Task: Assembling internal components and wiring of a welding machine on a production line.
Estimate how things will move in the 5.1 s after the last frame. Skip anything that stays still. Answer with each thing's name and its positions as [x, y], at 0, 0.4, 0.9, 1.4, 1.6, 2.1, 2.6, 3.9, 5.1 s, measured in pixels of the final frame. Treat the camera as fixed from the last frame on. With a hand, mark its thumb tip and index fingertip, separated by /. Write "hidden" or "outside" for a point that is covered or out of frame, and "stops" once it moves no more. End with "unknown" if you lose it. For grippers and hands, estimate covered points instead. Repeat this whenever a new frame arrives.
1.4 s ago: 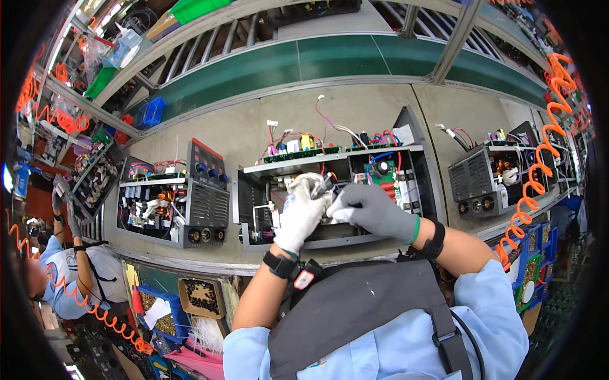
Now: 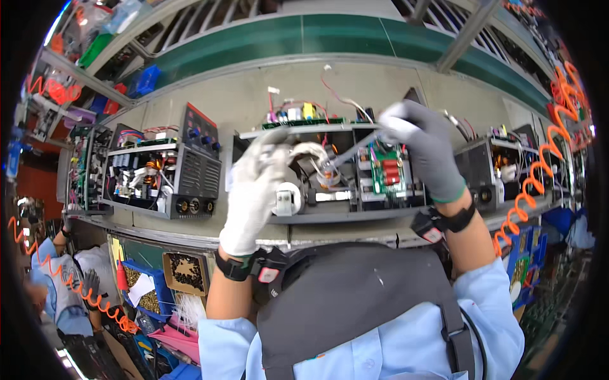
left hand: [286, 157]/[291, 156] [312, 164]/[309, 141] [332, 175]/[326, 150] [333, 173]/[326, 149] [323, 172]/[321, 149] [316, 159]/[315, 156] [332, 157]/[325, 131] [328, 158]/[326, 143] [318, 157]/[314, 153]
right hand: [396, 123]/[384, 120] [395, 146]/[382, 153] [372, 165]/[365, 165] [359, 156]/[356, 160] [346, 155]/[345, 153] [344, 156]/[344, 151] [341, 159]/[339, 149] [348, 163]/[339, 151] [327, 154]/[329, 149]

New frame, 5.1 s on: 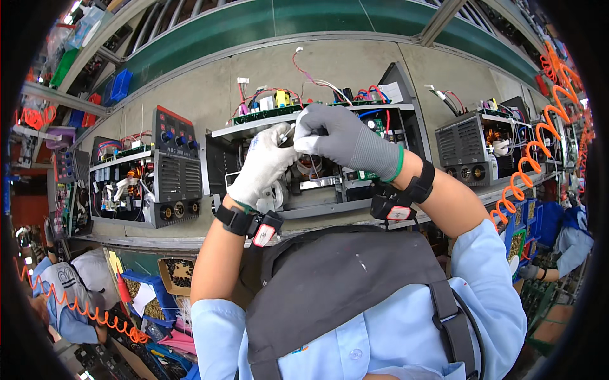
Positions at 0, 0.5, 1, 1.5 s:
left hand: [298, 146]/[294, 142] [307, 148]/[306, 152] [182, 187]/[189, 186] [189, 180]/[175, 169]
right hand: [306, 144]/[308, 138] [311, 160]/[301, 139] [318, 129]/[326, 122] [400, 78]/[403, 64]

